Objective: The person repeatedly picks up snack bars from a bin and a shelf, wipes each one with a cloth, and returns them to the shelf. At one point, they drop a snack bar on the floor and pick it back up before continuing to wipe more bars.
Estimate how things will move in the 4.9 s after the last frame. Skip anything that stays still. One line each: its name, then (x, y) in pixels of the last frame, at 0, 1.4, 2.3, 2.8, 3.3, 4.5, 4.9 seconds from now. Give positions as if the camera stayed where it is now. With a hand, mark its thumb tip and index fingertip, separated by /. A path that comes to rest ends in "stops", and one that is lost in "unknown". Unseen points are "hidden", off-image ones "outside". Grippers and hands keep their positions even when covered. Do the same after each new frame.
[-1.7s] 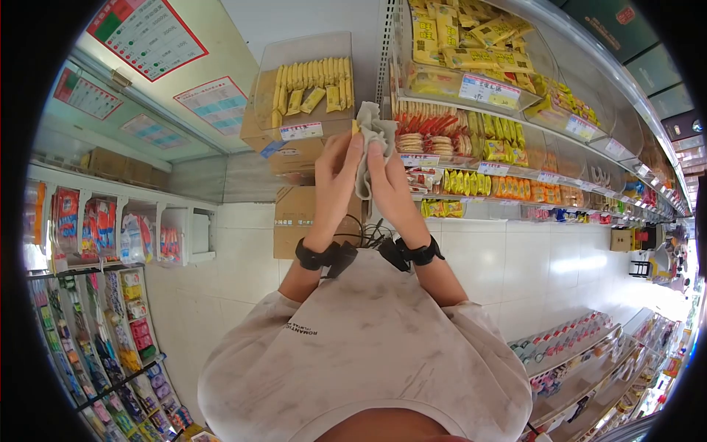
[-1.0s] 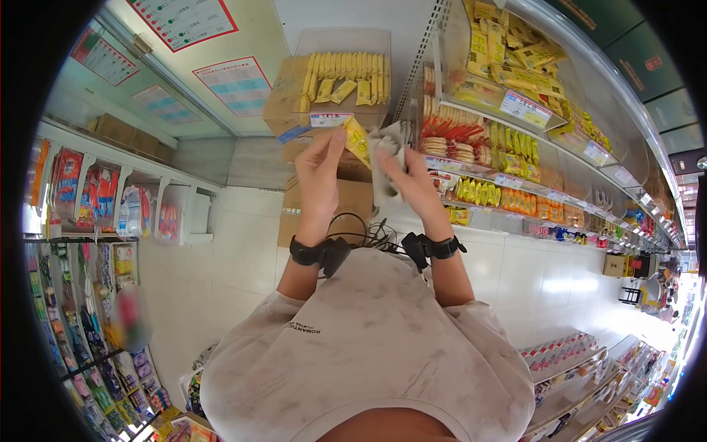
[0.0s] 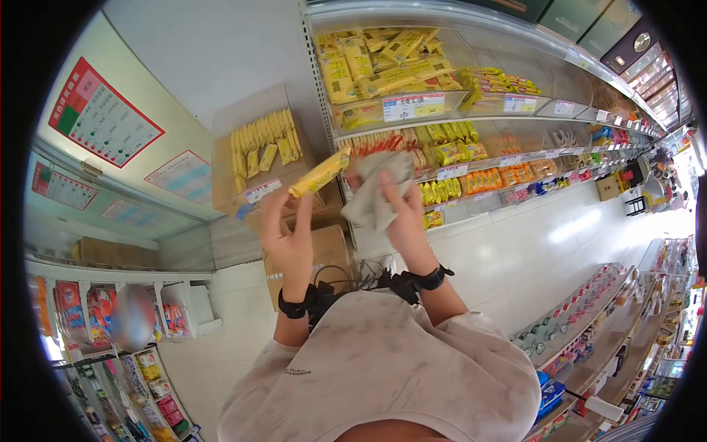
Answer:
gray cleaning cloth: (376, 188) (432, 53) (510, 202) (453, 296) (413, 301) (476, 294) (435, 320)
yellow snack bar: (320, 175) (379, 46) (403, 230) (407, 285) (407, 285) (467, 284) (404, 306)
left hand: (311, 201)/(297, 188) (415, 92)/(417, 68) (329, 195)/(334, 198) (351, 252)/(352, 254) (362, 284)/(354, 265) (418, 288)/(418, 279) (408, 319)/(402, 298)
right hand: (387, 175)/(374, 171) (433, 66)/(438, 49) (520, 190)/(508, 185) (455, 288)/(452, 289) (410, 299)/(414, 296) (469, 291)/(473, 279) (429, 315)/(429, 290)

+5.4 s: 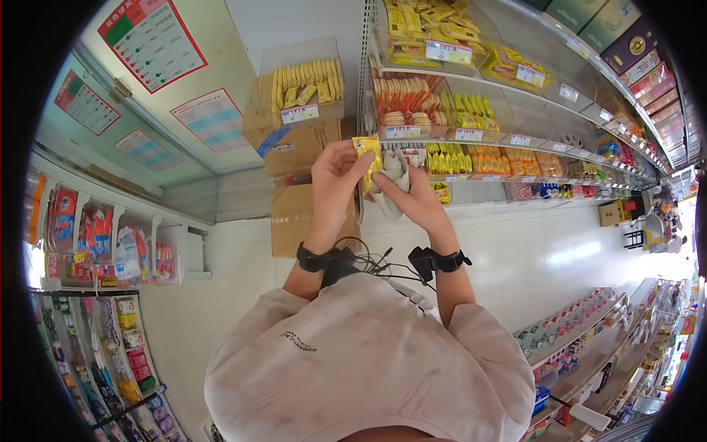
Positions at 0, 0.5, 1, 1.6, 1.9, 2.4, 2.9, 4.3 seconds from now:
gray cleaning cloth: (391, 181) (379, 138) (376, 118) (445, 75) (463, 76) (473, 49) (481, 29) (401, 122)
yellow snack bar: (369, 161) (346, 156) (357, 121) (421, 72) (449, 71) (438, 27) (431, 22) (433, 32)
left hand: (368, 153)/(363, 143) (328, 131)/(335, 130) (346, 113)/(350, 107) (425, 61)/(423, 55) (455, 60)/(455, 54) (437, 15)/(434, 11) (421, 20)/(427, 11) (312, 95)/(308, 93)
right hand: (377, 180)/(379, 170) (367, 139)/(371, 132) (360, 118)/(367, 112) (445, 67)/(437, 62) (460, 64)/(453, 62) (465, 46)/(470, 45) (468, 26)/(483, 19) (414, 108)/(402, 109)

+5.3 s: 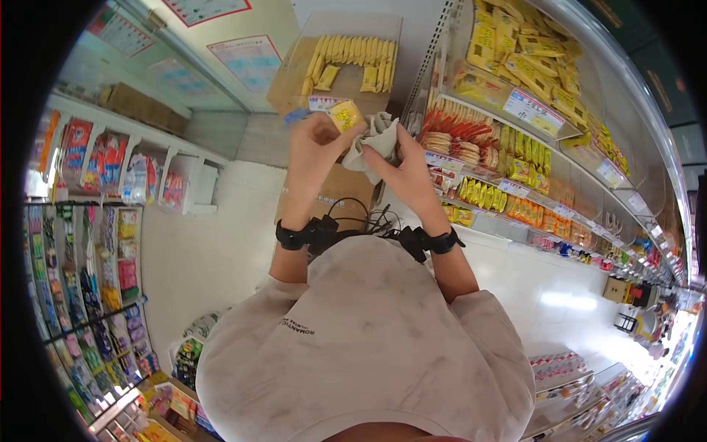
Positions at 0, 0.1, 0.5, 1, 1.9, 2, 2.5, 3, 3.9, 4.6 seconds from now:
gray cleaning cloth: (374, 143) (376, 146) (382, 151) (422, 135) (425, 139) (423, 138) (419, 130) (428, 136) stops
yellow snack bar: (346, 116) (344, 119) (354, 127) (383, 143) (390, 152) (387, 147) (390, 158) (395, 142) hidden (407, 118)
left hand: (357, 127)/(347, 126) (352, 125)/(348, 123) (331, 106)/(350, 102) (387, 141)/(389, 121) (400, 132)/(402, 121) (393, 120)/(394, 116) (396, 121)/(395, 116) (387, 114)/(388, 112) (401, 125)/(398, 113) (407, 131)/(409, 99)
right hand: (364, 150)/(374, 129) (365, 152)/(372, 131) (373, 160)/(381, 139) (413, 144)/(420, 125) (417, 136)/(417, 125) (418, 135)/(417, 124) (411, 126)/(412, 122) (432, 126)/(421, 120) (415, 130)/(412, 123) (430, 133)/(416, 127)

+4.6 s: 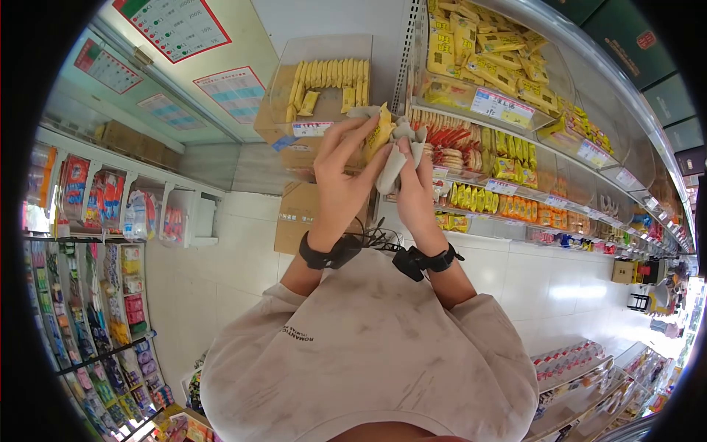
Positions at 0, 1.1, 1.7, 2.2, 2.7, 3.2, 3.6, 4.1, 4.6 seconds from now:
gray cleaning cloth: (397, 149) (363, 173) (400, 157) (413, 151) (409, 170) (460, 165) (535, 166) (556, 124) (512, 83)
yellow snack bar: (379, 133) hidden (373, 135) (372, 147) (369, 144) (432, 150) (483, 152) (512, 97) (512, 49)
left hand: (378, 145)/(375, 115) (330, 129)/(357, 129) (349, 129)/(365, 128) (369, 150)/(371, 135) (362, 136)/(360, 127) (436, 162)/(434, 131) (478, 174)/(486, 146) (509, 115)/(515, 100) (486, 60)/(507, 44)
right hand: (400, 144)/(388, 141) (366, 174)/(356, 139) (400, 136)/(392, 137) (417, 143)/(417, 132) (398, 153)/(392, 157) (458, 148)/(449, 147) (518, 147)/(523, 140) (545, 113)/(557, 102) (513, 91)/(524, 65)

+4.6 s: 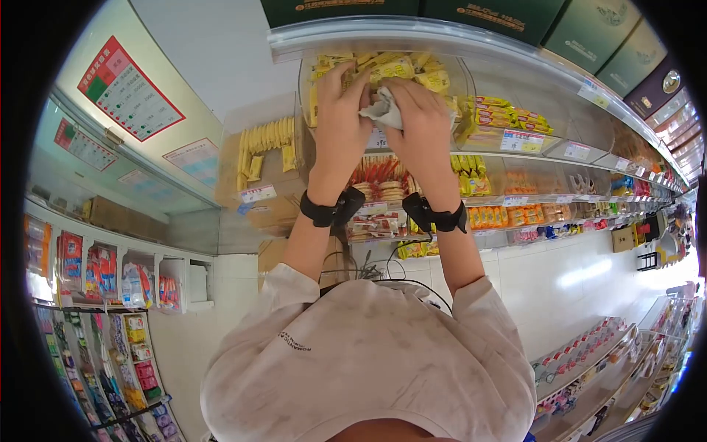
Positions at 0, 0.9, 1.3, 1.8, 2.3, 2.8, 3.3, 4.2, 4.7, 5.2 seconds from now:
gray cleaning cloth: (383, 108) (340, 213) (347, 217) (353, 219) (317, 220) (291, 199) (334, 179) (288, 220) (313, 219) (352, 192)
yellow snack bar: (288, 158) (285, 157) (288, 154) (285, 162) (274, 222) (248, 208) (248, 203) (276, 235) (293, 254) (278, 221)
left hand: (356, 96)/(369, 71) (288, 155)/(285, 150) (289, 152)/(283, 151) (289, 155)/(281, 156) (276, 228)/(287, 206) (253, 212)/(250, 197) (249, 203)/(250, 190) (273, 207)/(280, 198) (292, 222)/(303, 203) (280, 208)/(289, 196)
right hand: (390, 115)/(388, 86) (344, 191)/(334, 190) (368, 198)/(347, 196) (375, 197)/(350, 193) (329, 188)/(298, 184) (336, 181)/(299, 175) (326, 197)/(330, 183) (305, 249)/(294, 232) (320, 201)/(324, 184) (350, 189)/(358, 178)

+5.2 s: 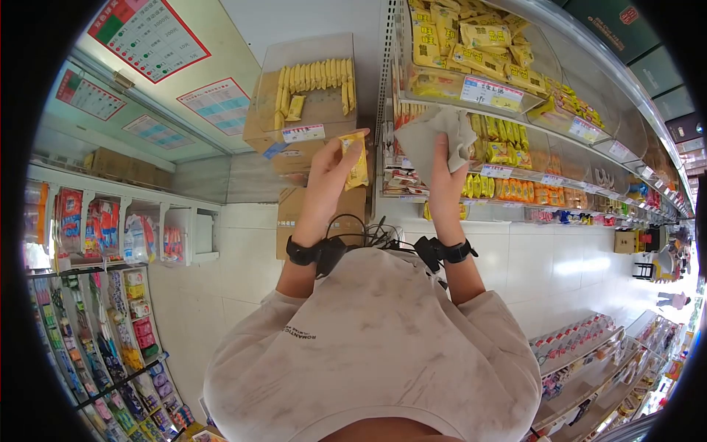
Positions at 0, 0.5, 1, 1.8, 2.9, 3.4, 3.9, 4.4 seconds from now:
gray cleaning cloth: (435, 141) (383, 148) (412, 132) (414, 135) (385, 158) (400, 162) (404, 157) (406, 151)
yellow snack bar: (355, 160) (362, 161) (393, 145) (407, 126) (359, 134) (356, 143) (357, 141) (325, 135)
left hand: (361, 146)/(368, 135) (372, 160)/(364, 133) (385, 167)/(387, 139) (389, 153)/(392, 130) (366, 144)/(365, 127) (335, 133)/(353, 128) (333, 133)/(345, 129) (313, 139)/(300, 125)
right hand: (439, 138)/(439, 129) (388, 143)/(382, 131) (431, 128)/(421, 120) (433, 135)/(416, 119) (385, 169)/(384, 129) (388, 157)/(390, 145) (401, 151)/(399, 139) (403, 143)/(404, 131)

